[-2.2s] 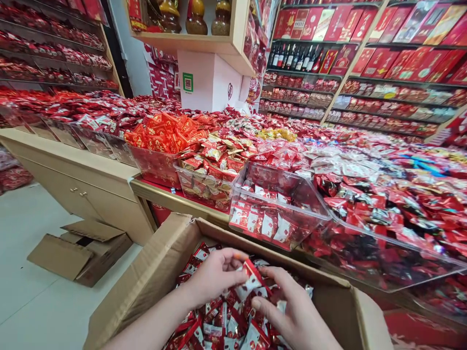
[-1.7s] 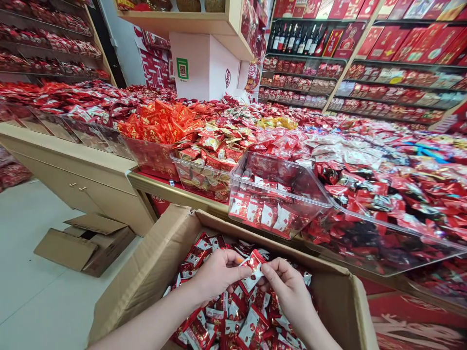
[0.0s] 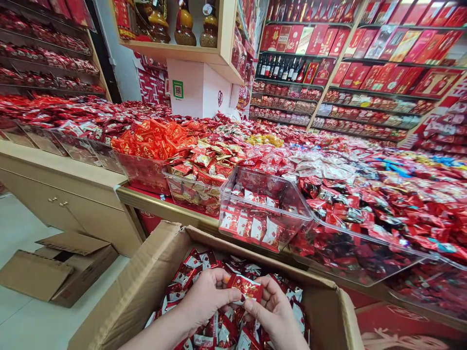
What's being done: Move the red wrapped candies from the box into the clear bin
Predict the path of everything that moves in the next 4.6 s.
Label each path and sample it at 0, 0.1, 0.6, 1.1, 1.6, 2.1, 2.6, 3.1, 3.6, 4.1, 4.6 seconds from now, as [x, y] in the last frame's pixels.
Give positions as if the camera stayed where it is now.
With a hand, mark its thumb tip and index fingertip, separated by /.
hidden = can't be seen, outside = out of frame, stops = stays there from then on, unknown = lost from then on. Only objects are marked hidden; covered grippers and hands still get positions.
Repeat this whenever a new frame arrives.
red and white wrapped candy: [245, 289] [245, 287] [237, 289] [237, 292] [268, 180] hidden hidden hidden hidden hidden hidden
red and white wrapped candy: hidden hidden hidden hidden hidden hidden hidden [232, 284] [241, 281] [235, 281] [234, 288]
left hand: [243, 291]/[237, 290] [243, 291]/[237, 288] [249, 295]/[245, 290] [241, 281]/[236, 289] [232, 321]/[233, 313] unknown
right hand: [250, 299]/[255, 288] [249, 296]/[253, 290] [247, 290]/[249, 299] [247, 307]/[238, 299] [274, 188]/[274, 189] [257, 197]/[260, 196] [260, 185]/[263, 187] [241, 284]/[243, 264] [251, 278]/[254, 290] [251, 293]/[243, 289] [241, 287]/[239, 284]

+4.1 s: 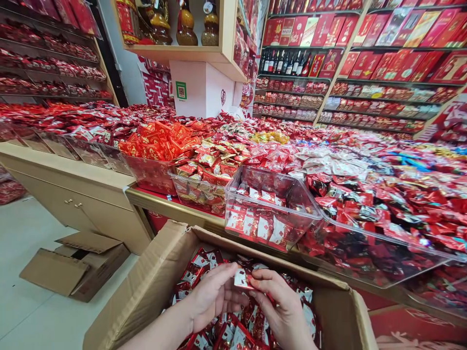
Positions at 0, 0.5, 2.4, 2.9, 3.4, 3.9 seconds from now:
red and white wrapped candy: hidden hidden hidden hidden [246, 299] [250, 282]
left hand: [238, 264]/[244, 274] [248, 286]/[245, 267] unknown
right hand: [259, 292]/[251, 288] [249, 286]/[247, 283] [241, 189]/[242, 193] [245, 186]/[250, 188] [248, 280]/[242, 273] [261, 277]/[261, 285]

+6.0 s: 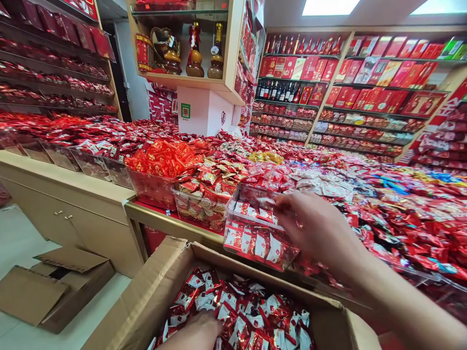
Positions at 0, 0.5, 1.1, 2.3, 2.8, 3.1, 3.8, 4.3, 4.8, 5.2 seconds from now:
left hand: outside/[225, 347] outside outside outside outside/[230, 338] outside/[235, 310] outside/[228, 348] [233, 275]/[227, 283] [241, 290]/[240, 294] [240, 288]/[239, 298]
right hand: [277, 213]/[275, 210] [275, 208]/[271, 208] [244, 221]/[241, 220] unknown

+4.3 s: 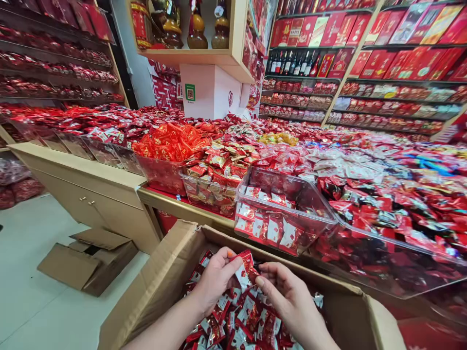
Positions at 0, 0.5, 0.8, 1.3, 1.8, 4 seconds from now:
red and white wrapped candy: [245, 270] [243, 273] [246, 276] [248, 279] [249, 280] [260, 290]
left hand: [243, 258]/[237, 264] [252, 272]/[251, 276] [251, 270]/[250, 279] [251, 270]/[250, 279] [253, 271]/[252, 278] [263, 306]/[256, 289]
right hand: [258, 280]/[257, 270] [255, 281]/[255, 285] [255, 281]/[258, 291] [259, 282]/[262, 293] [259, 283]/[263, 295] [263, 309]/[261, 301]

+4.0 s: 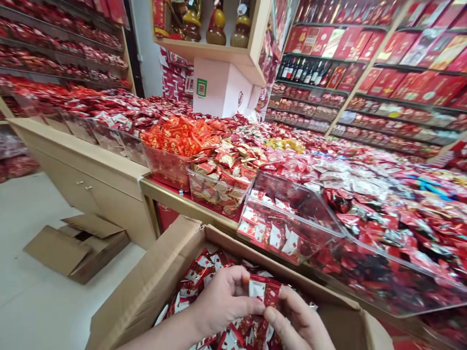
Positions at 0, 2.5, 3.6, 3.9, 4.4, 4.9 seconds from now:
red and white wrapped candy: hidden [243, 302] [260, 283] [248, 291] [256, 291] [258, 287]
left hand: [268, 310]/[260, 292] [242, 320]/[243, 310] [260, 288]/[257, 273] [257, 286]/[252, 262] [265, 300]/[263, 277] [265, 294]/[259, 265]
right hand: [266, 312]/[263, 305] [289, 177]/[289, 183] [262, 293]/[260, 293] [260, 297]/[254, 287] [266, 279]/[262, 287] [269, 280]/[264, 280]

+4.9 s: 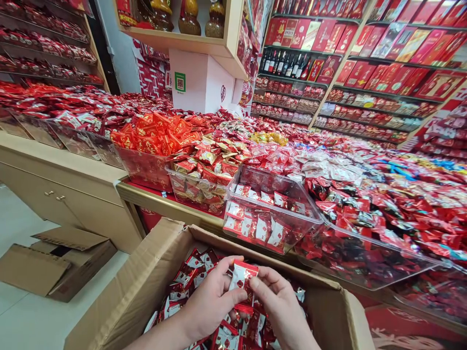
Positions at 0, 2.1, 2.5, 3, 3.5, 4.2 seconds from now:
red and white wrapped candy: hidden hidden [244, 299] [245, 281] [247, 283] [244, 298]
left hand: [249, 290]/[245, 262] [238, 332]/[241, 329] [247, 313]/[246, 303] [248, 287]/[244, 284] [249, 298]/[245, 277] [248, 315]/[258, 294]
right hand: [253, 276]/[250, 276] [247, 298]/[240, 297] [248, 289]/[249, 304] [257, 279]/[253, 289] [257, 281]/[257, 295] [250, 297]/[247, 299]

